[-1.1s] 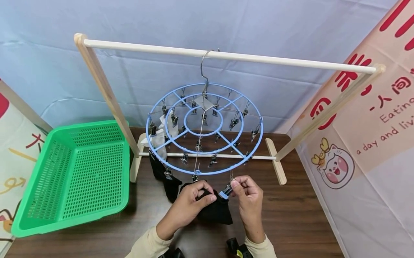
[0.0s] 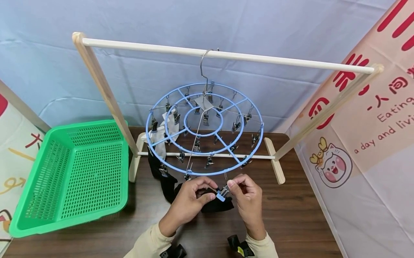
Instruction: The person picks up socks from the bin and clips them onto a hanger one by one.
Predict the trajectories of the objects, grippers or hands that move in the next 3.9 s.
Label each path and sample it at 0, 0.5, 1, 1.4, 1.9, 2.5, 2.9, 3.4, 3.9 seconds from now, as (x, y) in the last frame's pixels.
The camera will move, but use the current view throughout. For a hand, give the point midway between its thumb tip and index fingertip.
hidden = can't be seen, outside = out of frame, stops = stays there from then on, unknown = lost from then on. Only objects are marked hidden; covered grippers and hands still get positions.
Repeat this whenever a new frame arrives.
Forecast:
black sock: (217, 204) (216, 202) (215, 202) (216, 203) (215, 205) (211, 197) (210, 196) (211, 196) (214, 192)
left hand: (222, 191) (221, 189) (222, 189) (222, 189) (219, 194) (209, 195) (207, 194) (204, 194) (198, 201)
right hand: (235, 183) (236, 184) (235, 184) (235, 185) (235, 184) (232, 183) (226, 187) (225, 192) (229, 192)

